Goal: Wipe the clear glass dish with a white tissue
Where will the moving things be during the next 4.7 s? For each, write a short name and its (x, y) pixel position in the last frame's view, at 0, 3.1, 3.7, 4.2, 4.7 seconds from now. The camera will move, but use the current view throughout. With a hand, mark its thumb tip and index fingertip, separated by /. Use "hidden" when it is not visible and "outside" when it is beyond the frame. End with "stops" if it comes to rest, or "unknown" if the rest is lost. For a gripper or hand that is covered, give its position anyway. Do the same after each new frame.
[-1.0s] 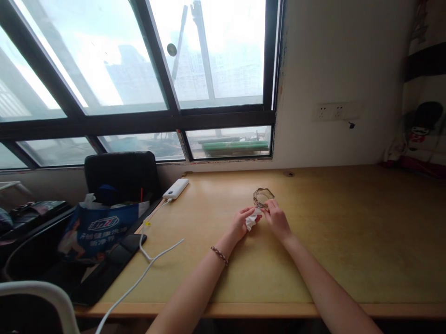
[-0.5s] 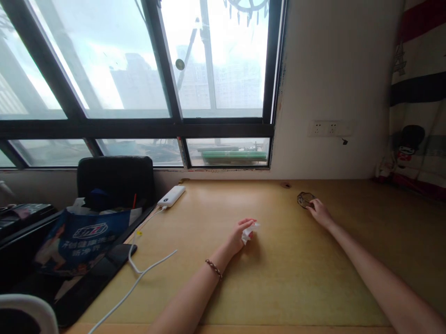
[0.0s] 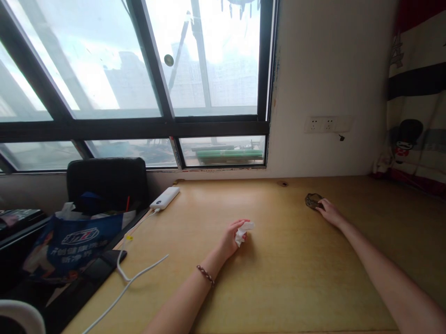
white tissue: (242, 233) (244, 229) (244, 227) (242, 227) (259, 225)
left hand: (244, 222)/(249, 222) (246, 226)/(247, 227) (246, 223)/(249, 225) (237, 217)/(251, 222) (242, 221)/(258, 227)

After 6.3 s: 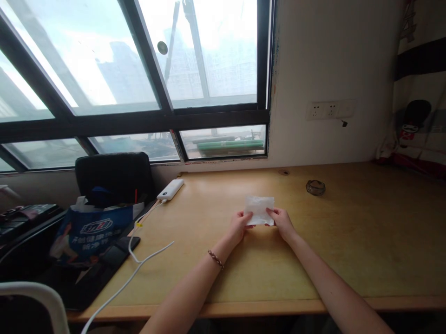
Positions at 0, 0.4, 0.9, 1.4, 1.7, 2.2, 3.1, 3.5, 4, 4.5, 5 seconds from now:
white tissue: (260, 211) (259, 210) (258, 215) (260, 215) (265, 215) (269, 218) (253, 209) (262, 212) (263, 219) (261, 212) (260, 208)
left hand: (253, 213)/(254, 214) (251, 212)/(253, 215) (246, 214)/(248, 212) (247, 217)/(247, 217) (251, 220)/(255, 221) (260, 230)/(268, 231) (255, 219)/(262, 215) (258, 227)/(266, 227) (256, 230)/(264, 233) (250, 218)/(257, 220) (255, 215)/(253, 214)
right hand: (267, 210)/(264, 213) (269, 209)/(267, 210) (273, 212)/(272, 211) (274, 211)/(273, 210) (276, 206)/(274, 206) (276, 206)/(277, 201) (273, 203)/(258, 208) (270, 206)/(255, 214) (275, 202)/(261, 204) (280, 199)/(268, 198) (272, 207)/(272, 197)

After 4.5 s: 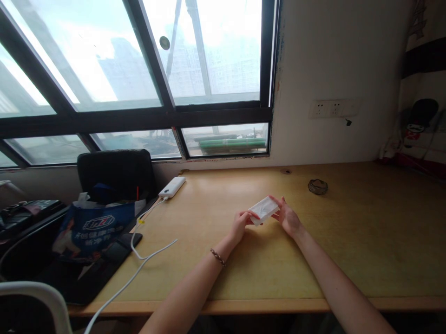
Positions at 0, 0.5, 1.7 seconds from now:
right hand: (283, 197)/(271, 196) (275, 205)/(275, 196) (269, 224)/(263, 218)

